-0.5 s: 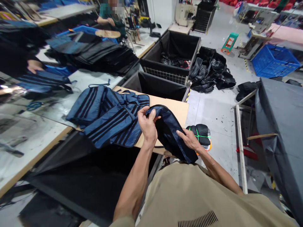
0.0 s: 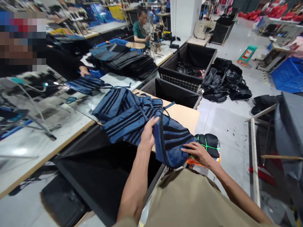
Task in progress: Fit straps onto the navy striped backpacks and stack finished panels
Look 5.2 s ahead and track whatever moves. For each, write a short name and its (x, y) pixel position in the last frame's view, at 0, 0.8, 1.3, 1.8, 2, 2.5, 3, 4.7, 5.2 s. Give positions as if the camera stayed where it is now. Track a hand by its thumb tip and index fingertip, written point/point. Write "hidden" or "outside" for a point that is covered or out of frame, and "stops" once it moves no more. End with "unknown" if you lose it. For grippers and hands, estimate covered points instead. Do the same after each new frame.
left hand: (159, 117)/(160, 117) (177, 144)/(176, 148) (171, 130)/(170, 131) (167, 133)/(167, 134) (168, 134)/(168, 135) (171, 137)/(172, 139) (174, 137)/(176, 138) (147, 135)/(144, 133) (121, 123)/(120, 124)
right hand: (190, 152)/(181, 150) (181, 138)/(180, 143) (175, 145)/(174, 142) (173, 145)/(171, 149) (172, 141)/(171, 137) unknown

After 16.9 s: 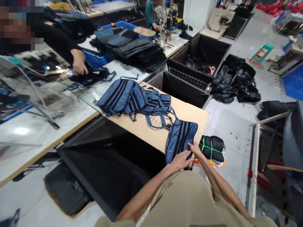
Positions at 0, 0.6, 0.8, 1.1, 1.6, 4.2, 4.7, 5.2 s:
navy striped backpack: (180, 142) (203, 147) (198, 147) (199, 147) (203, 155) hidden hidden hidden
navy striped backpack: (161, 103) (161, 103) (161, 103) (161, 103) (161, 103) (160, 103) (177, 121) (206, 131)
left hand: (190, 157)/(190, 152) (183, 135)/(187, 138) (186, 131)/(187, 130) (196, 139)/(195, 138) (199, 147)/(197, 144) (161, 114)/(161, 109) (179, 131)/(182, 131) (204, 134)/(205, 137)
right hand: (186, 141)/(186, 142) (214, 143)/(210, 140) (212, 143)/(211, 140) (201, 141)/(197, 137) (197, 142)/(194, 142) unknown

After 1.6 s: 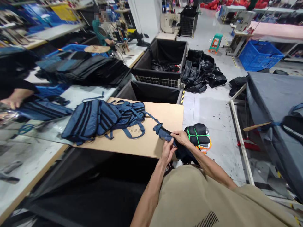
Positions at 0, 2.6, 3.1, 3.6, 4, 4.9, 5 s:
navy striped backpack: (135, 112) (134, 113) (155, 123) (180, 122) (187, 123) (180, 137) (180, 138)
left hand: (172, 138)/(172, 136) (137, 122)/(136, 118) (158, 132)/(162, 130) (176, 125)/(179, 127) (165, 129)/(169, 130) (176, 135)/(176, 139) (176, 135)/(176, 139)

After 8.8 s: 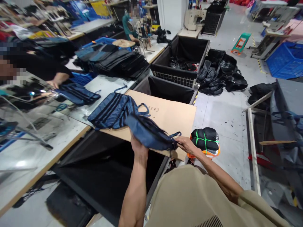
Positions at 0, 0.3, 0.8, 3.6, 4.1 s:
navy striped backpack: (151, 133) (174, 136) (178, 144) hidden hidden
left hand: (130, 128)/(141, 123) (169, 133)/(168, 129) (177, 137)/(174, 134) (163, 135)/(159, 135) (136, 127)/(134, 124)
right hand: (175, 143)/(171, 142) (175, 139)/(177, 142) (182, 140)/(180, 143) unknown

